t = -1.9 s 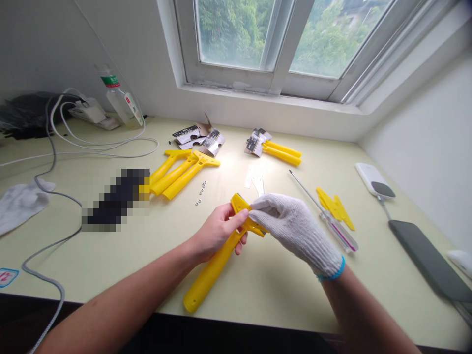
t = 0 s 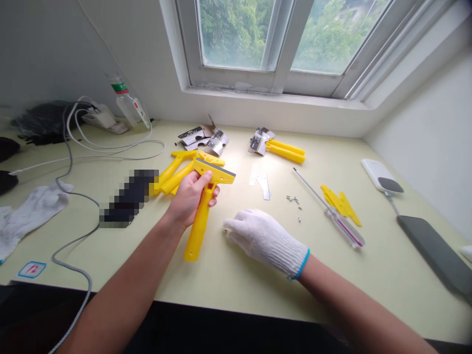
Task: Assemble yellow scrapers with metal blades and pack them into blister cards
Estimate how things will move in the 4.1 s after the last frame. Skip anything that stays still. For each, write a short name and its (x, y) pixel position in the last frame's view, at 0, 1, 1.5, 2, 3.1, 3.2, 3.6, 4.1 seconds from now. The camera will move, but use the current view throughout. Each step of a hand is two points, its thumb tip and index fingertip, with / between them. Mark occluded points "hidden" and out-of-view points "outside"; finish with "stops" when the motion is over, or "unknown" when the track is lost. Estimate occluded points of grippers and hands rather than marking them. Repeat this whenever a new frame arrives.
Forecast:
yellow scraper with metal blade: (204, 206) (211, 220) (222, 247) (223, 248) (235, 220) (237, 221) (234, 206) (204, 204)
yellow scraper cover plate: (213, 173) (229, 186) (253, 214) (257, 218) (263, 210) (264, 209) (252, 194) (217, 168)
left hand: (218, 173)/(214, 173) (235, 186)/(231, 190) (259, 216)/(254, 222) (260, 218)/(257, 227) (248, 218)/(261, 202) (248, 219)/(262, 203) (240, 205)/(251, 192) (229, 183)/(223, 176)
right hand: (234, 230)/(232, 231) (252, 224)/(247, 224) (258, 210)/(257, 209) (255, 211)/(255, 202) (263, 194)/(257, 192) (262, 193)/(255, 190) (330, 211)/(332, 201) unknown

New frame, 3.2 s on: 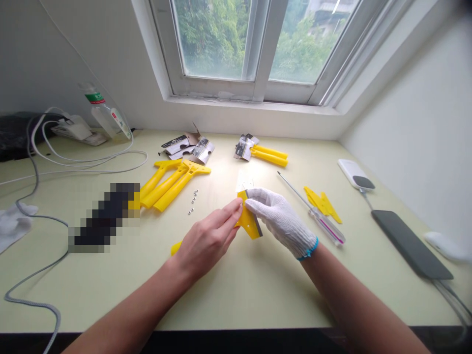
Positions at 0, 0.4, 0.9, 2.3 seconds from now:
yellow scraper with metal blade: (221, 231) (218, 216) (186, 216) (210, 240)
yellow scraper cover plate: (249, 216) (235, 202) (198, 178) (228, 200)
left hand: (233, 228)/(246, 210) (225, 214)/(235, 199) (210, 193)/(205, 185) (233, 213)/(234, 204)
right hand: (244, 200)/(239, 197) (310, 213)/(312, 202) unknown

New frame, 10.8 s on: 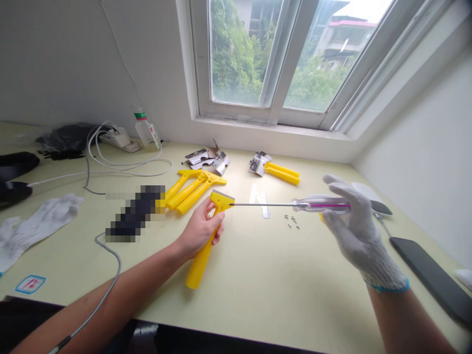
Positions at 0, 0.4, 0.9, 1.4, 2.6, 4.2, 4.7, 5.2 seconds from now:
yellow scraper with metal blade: (208, 238) (208, 237) (208, 238) (209, 237) (209, 237) (197, 219) (184, 210) (217, 249)
yellow scraper cover plate: (222, 202) (222, 201) (223, 202) (222, 201) (225, 202) (204, 185) (187, 177) (240, 219)
screwdriver with clear and purple handle: (295, 205) (293, 209) (293, 207) (293, 206) (290, 215) (318, 212) stops
left hand: (228, 212)/(227, 202) (230, 213)/(226, 204) (230, 212)/(227, 205) (231, 212)/(226, 204) (231, 213)/(227, 207) (214, 197)/(208, 188) (198, 184)/(190, 177) (240, 226)/(240, 231)
right hand: (328, 211)/(330, 193) (324, 211)/(325, 197) (324, 209)/(326, 195) (321, 212)/(324, 195) (327, 205)/(319, 205) (324, 219)/(328, 218) (221, 222)/(215, 216) (267, 217)/(272, 225)

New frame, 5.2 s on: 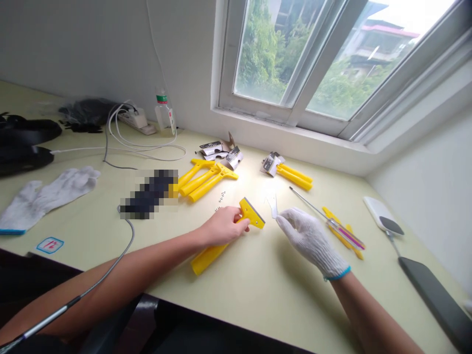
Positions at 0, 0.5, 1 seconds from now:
left hand: (251, 221)/(250, 226) (252, 216)/(242, 219) (219, 191)/(219, 194)
right hand: (280, 217)/(283, 225) (292, 214)/(287, 217) (291, 215)/(286, 208)

